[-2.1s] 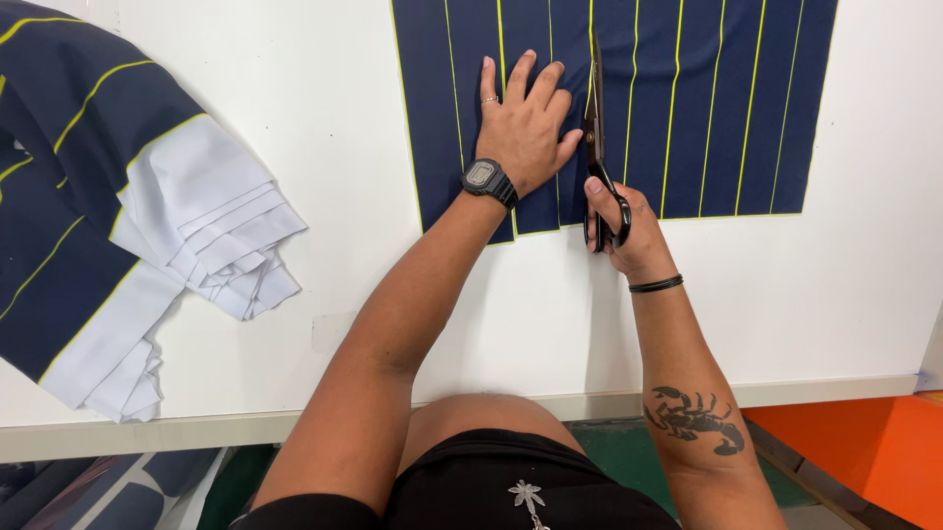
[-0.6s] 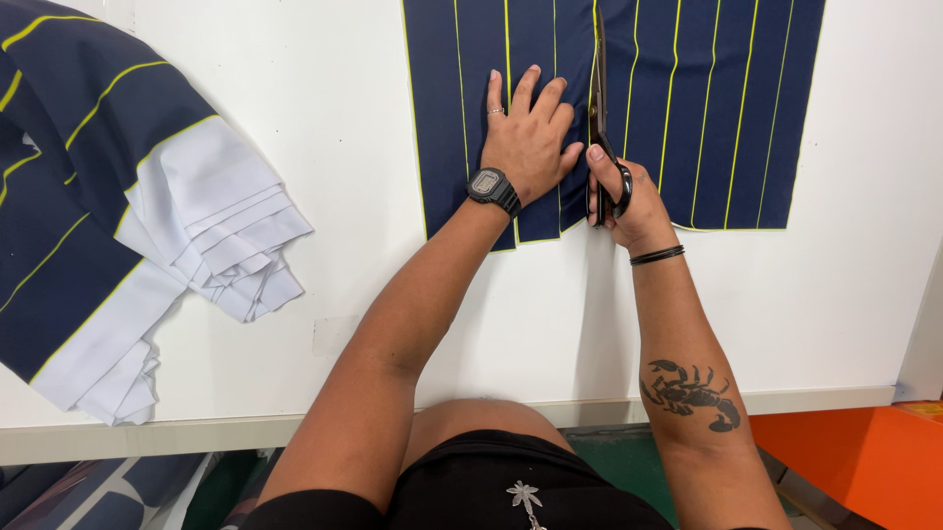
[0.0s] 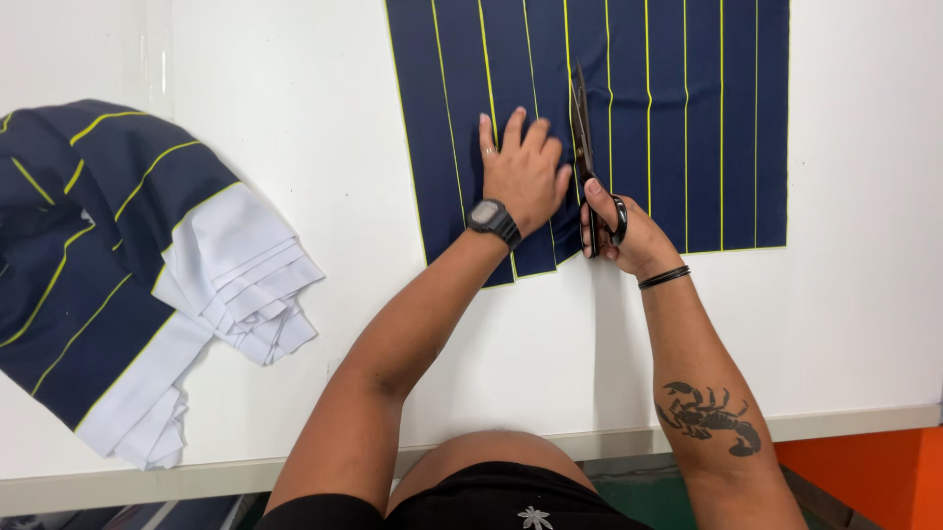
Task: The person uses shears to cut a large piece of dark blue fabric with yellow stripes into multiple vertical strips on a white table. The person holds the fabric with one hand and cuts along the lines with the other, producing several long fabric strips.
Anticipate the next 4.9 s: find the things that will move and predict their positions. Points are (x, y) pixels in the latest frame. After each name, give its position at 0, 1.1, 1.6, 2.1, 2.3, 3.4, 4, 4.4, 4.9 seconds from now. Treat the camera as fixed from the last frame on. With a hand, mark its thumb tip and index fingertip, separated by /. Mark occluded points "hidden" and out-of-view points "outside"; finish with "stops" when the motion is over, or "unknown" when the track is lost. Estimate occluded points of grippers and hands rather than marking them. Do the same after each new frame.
black shears: (586, 165) (583, 142) (585, 121) (581, 99) (582, 97) (582, 70) (579, 71) (577, 72) (578, 47)
navy fabric panel with yellow stripes: (663, 106) (674, 122) (675, 112) stops
left hand: (565, 169)/(551, 147) (558, 110)/(550, 69) stops
right hand: (592, 178)/(585, 220) (576, 153)/(585, 194) (592, 135)/(584, 184) (589, 110)/(583, 160) (587, 111)/(585, 158) (592, 72)/(584, 130) (581, 80)/(586, 129) (574, 85)/(585, 128) (587, 44)/(583, 109)

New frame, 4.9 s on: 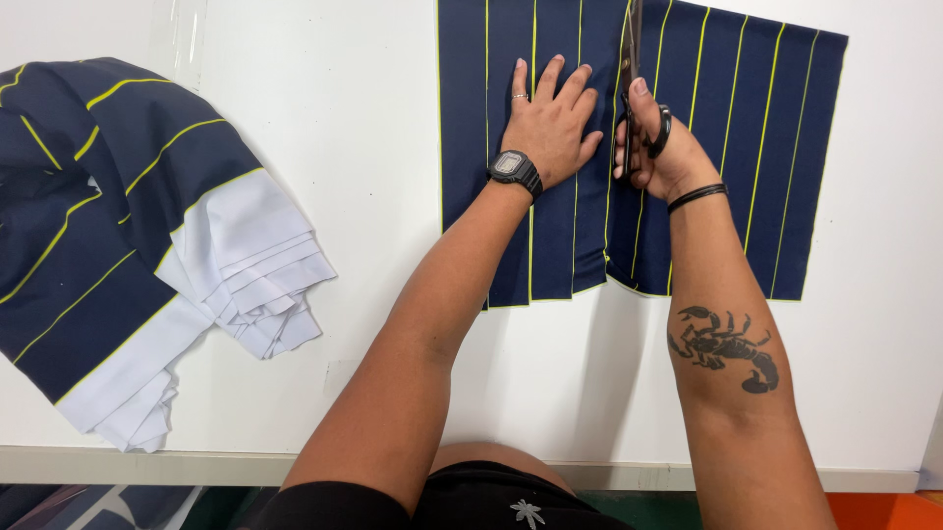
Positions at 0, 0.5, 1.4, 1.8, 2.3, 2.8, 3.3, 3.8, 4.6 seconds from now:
black shears: (631, 77) (635, 69) (643, 392) (658, 422) (711, 404) (666, 374) (625, 364) (630, 369) (650, 400)
navy fabric panel with yellow stripes: (710, 144) (715, 141) (683, 176) stops
navy fabric strip: hidden hidden (682, 207) (729, 319) (745, 355) (737, 299) (709, 270) (629, 171) (659, 393)
left hand: (595, 137)/(590, 93) (597, 135)/(591, 90) (602, 146)/(607, 103) (600, 328)/(601, 280) (601, 329)/(596, 293) (588, 324)/(585, 281) (577, 289)/(573, 236) (575, 71)/(575, 19) (612, 351)/(612, 295)
right hand: (642, 75)/(625, 138) (641, 62)/(630, 121) (611, 438)/(616, 434) (637, 474)/(625, 453) (692, 460)/(680, 435) (672, 426)/(641, 420) (623, 397)/(603, 405) (625, 407)/(597, 411) (654, 433)/(618, 426)

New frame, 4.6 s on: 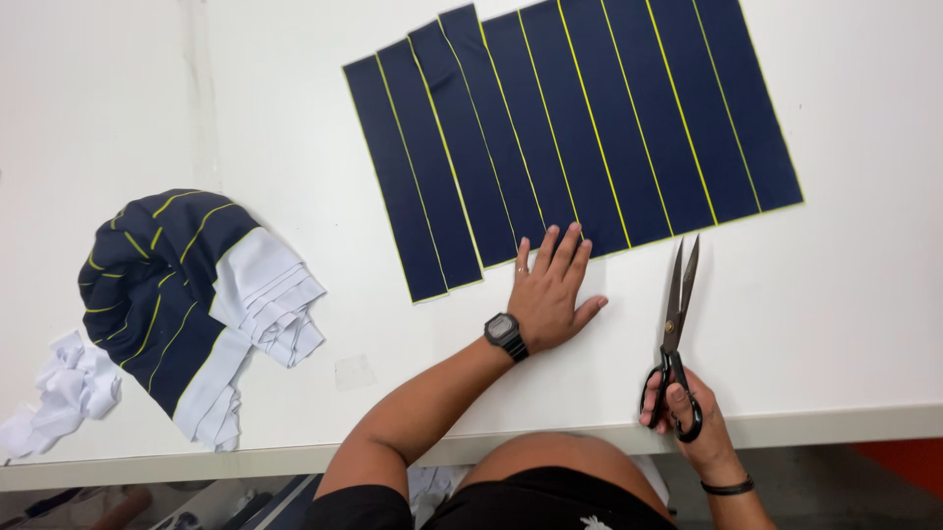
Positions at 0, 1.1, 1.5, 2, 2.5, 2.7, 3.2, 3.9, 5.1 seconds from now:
black shears: (673, 336) (671, 368) (622, 361) (609, 338) (607, 333) (608, 337) (610, 341) (609, 349) (601, 317)
navy fabric panel with yellow stripes: (634, 115) (691, 103) (648, 172) (666, 207) (668, 220) (669, 222) (673, 230) (672, 226) (667, 220)
left hand: (603, 287)/(588, 231) (591, 171)/(581, 132) (565, 297)/(561, 272) (570, 296)/(563, 276) (572, 296)/(563, 278) stops
right hand: (676, 367)/(649, 371) (670, 426)/(652, 416) (628, 406)/(627, 414) (611, 378)/(616, 391) (611, 378)/(617, 394) (612, 381)/(618, 400) (606, 388)/(619, 410) (601, 394)/(615, 416) (592, 357)/(609, 378)

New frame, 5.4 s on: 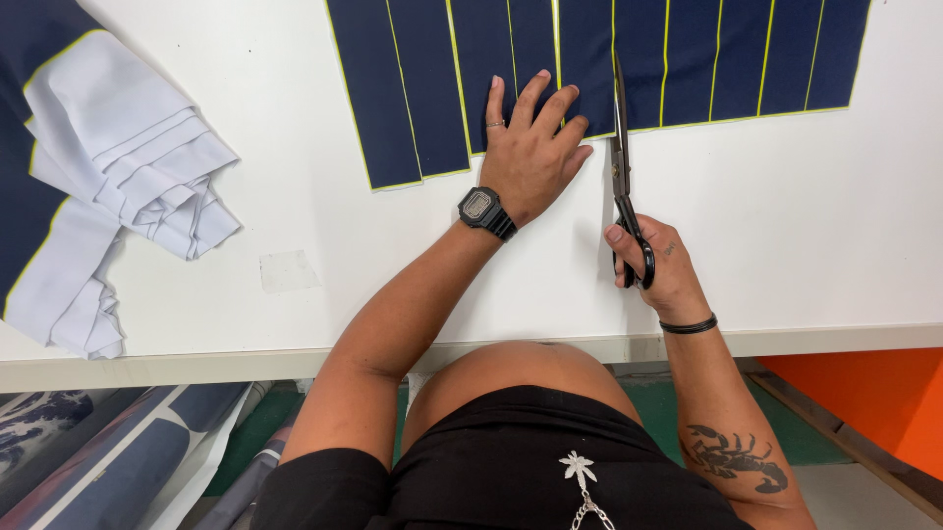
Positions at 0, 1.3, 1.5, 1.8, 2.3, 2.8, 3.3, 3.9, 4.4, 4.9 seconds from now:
black shears: (622, 174) (627, 127) (628, 128) (629, 128) (627, 140) (629, 146) (637, 98) (637, 95) (639, 96) (648, 71)
navy fabric panel with yellow stripes: (715, 56) (713, 35) (714, 36) (715, 37) (718, 36) (720, 25) (725, 14) (729, 8) outside outside
left hand: (586, 152)/(580, 128) (592, 151)/(586, 126) (592, 150)/(586, 126) (592, 150)/(587, 126) (593, 150)/(587, 127) (596, 151)/(590, 127) (599, 150)/(593, 127) (602, 148)/(596, 123) (601, 144)/(596, 118) (608, 54)/(601, 1)
right hand: (608, 223)/(611, 246) (628, 171)/(623, 208) (629, 173)/(625, 208) (626, 172)/(625, 209) (614, 184)/(621, 214) (624, 186)/(625, 219) (640, 134)/(631, 179) (629, 141)/(637, 180) (638, 136)/(638, 176) (652, 99)/(641, 151)

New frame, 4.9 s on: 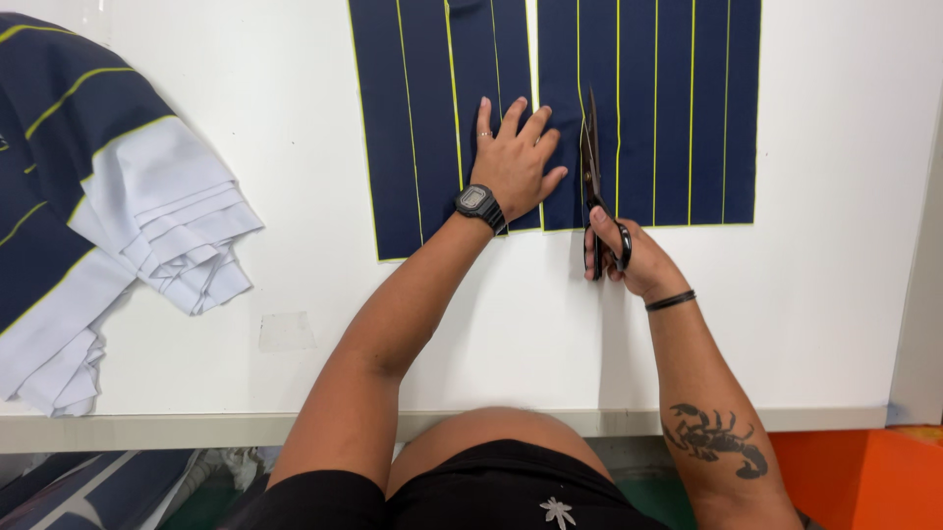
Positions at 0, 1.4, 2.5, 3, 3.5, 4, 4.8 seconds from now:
black shears: (592, 184) (590, 171) (595, 130) (593, 129) (593, 136) (594, 142) (593, 96)
navy fabric panel with yellow stripes: (651, 100) (657, 111) (658, 91) (659, 93) (658, 92) (659, 90) (657, 82)
left hand: (562, 170)/(555, 133) (563, 163)/(555, 129) (568, 110)/(558, 71) stops
right hand: (597, 204)/(590, 243) (583, 194)/(591, 229) (600, 148)/(592, 194) (595, 148)/(592, 193) (583, 158)/(595, 197) (581, 166)/(599, 198) (600, 109)/(595, 161)

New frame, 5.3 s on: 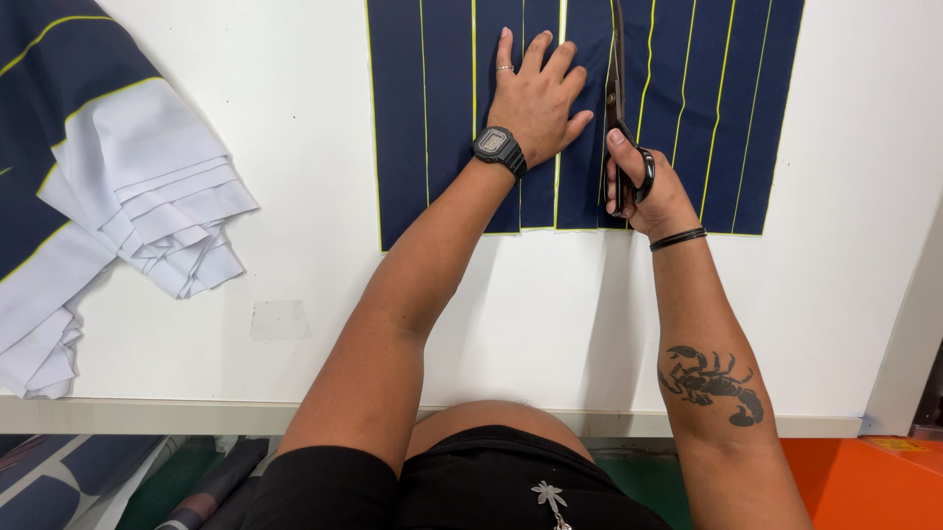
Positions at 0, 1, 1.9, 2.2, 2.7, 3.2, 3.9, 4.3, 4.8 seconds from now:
black shears: (616, 110) (626, 95) (626, 70) (626, 71) (633, 60) (635, 22) (633, 29) (640, 22) outside
navy fabric panel with yellow stripes: (679, 100) (691, 85) (694, 75) (694, 75) (700, 72) (703, 63) stops
left hand: (585, 116)/(577, 78) (599, 49)/outside (599, 48)/outside (599, 48)/outside (603, 47)/outside (605, 48)/outside (605, 46)/outside (609, 23)/outside outside
right hand: (613, 128)/(615, 172) (631, 105)/(614, 160) (621, 85)/(620, 136) (617, 93)/(622, 140) (642, 72)/(624, 132) (643, 35)/(630, 99) (626, 49)/(630, 98) (653, 28)/(634, 98) outside/(635, 73)

